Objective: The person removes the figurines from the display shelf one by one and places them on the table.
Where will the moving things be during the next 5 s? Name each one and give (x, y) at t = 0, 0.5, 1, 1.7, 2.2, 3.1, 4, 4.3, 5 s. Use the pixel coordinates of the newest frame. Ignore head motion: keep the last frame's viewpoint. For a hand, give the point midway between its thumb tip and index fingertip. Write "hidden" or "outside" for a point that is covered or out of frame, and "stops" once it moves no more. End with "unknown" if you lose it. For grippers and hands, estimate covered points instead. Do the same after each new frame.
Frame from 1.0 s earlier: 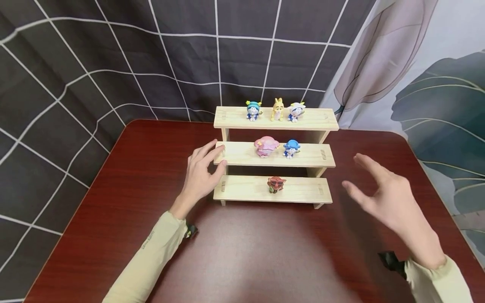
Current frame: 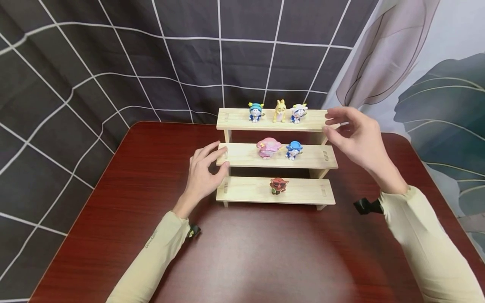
white and blue figurine: (299, 113) (299, 113) (299, 113) (299, 113) (298, 113) (298, 115) (301, 123) (297, 132) (291, 149)
right hand: (331, 121) (317, 108) (310, 109) (303, 110) (301, 110) (301, 113) (303, 121) (300, 129) (294, 149)

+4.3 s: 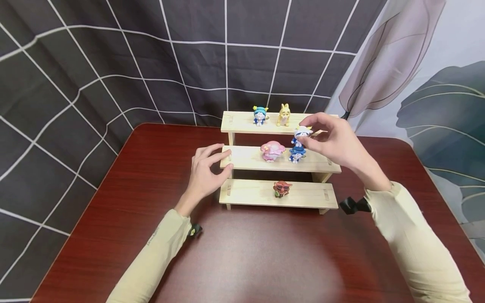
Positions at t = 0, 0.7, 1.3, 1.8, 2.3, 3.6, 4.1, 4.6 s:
white and blue figurine: (302, 136) (295, 152) (286, 169) (276, 182) (268, 195) (246, 219) (239, 226) (233, 232)
right hand: (304, 133) (298, 152) (289, 169) (280, 184) (270, 197) (249, 221) (241, 229) (236, 235)

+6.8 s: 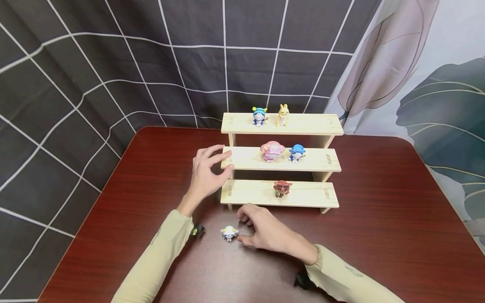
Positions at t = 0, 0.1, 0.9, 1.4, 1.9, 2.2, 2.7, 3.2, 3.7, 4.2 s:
right hand: (240, 230) (243, 231) (272, 203) (290, 169) (301, 145) (303, 136) (302, 123) (300, 116) (293, 112) (290, 111)

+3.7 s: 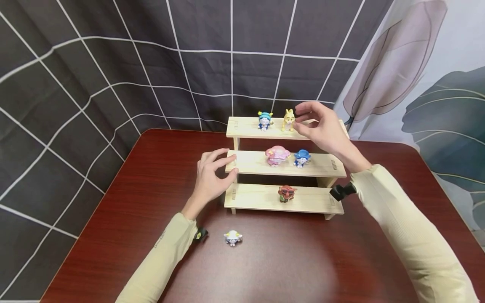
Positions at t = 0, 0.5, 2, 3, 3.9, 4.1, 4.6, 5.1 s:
yellow rabbit figurine: (289, 120) (289, 120) (290, 122) (295, 131) (294, 148) (292, 151) (289, 161) (283, 176)
right hand: (298, 117) (296, 116) (294, 119) (299, 129) (299, 146) (297, 150) (294, 160) (288, 177)

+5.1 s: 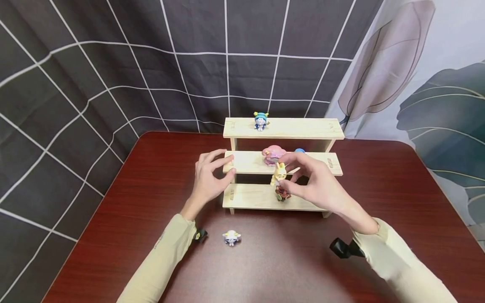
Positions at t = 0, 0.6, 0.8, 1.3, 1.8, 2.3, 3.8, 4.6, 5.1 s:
yellow rabbit figurine: (279, 174) (273, 187) (271, 192) (265, 204) (262, 212) (260, 219) (254, 232) stops
right hand: (284, 175) (278, 188) (276, 192) (270, 205) (266, 214) (263, 221) (257, 234) stops

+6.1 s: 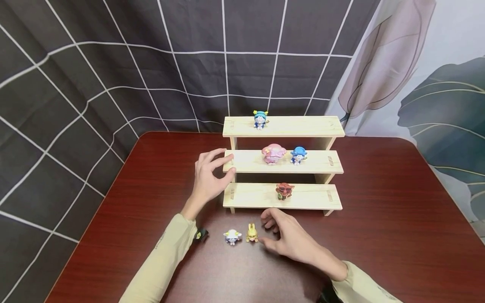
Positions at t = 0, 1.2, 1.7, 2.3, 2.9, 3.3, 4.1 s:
right hand: (264, 231) (297, 185) (302, 166) (297, 145) (290, 130) (287, 125) (275, 117)

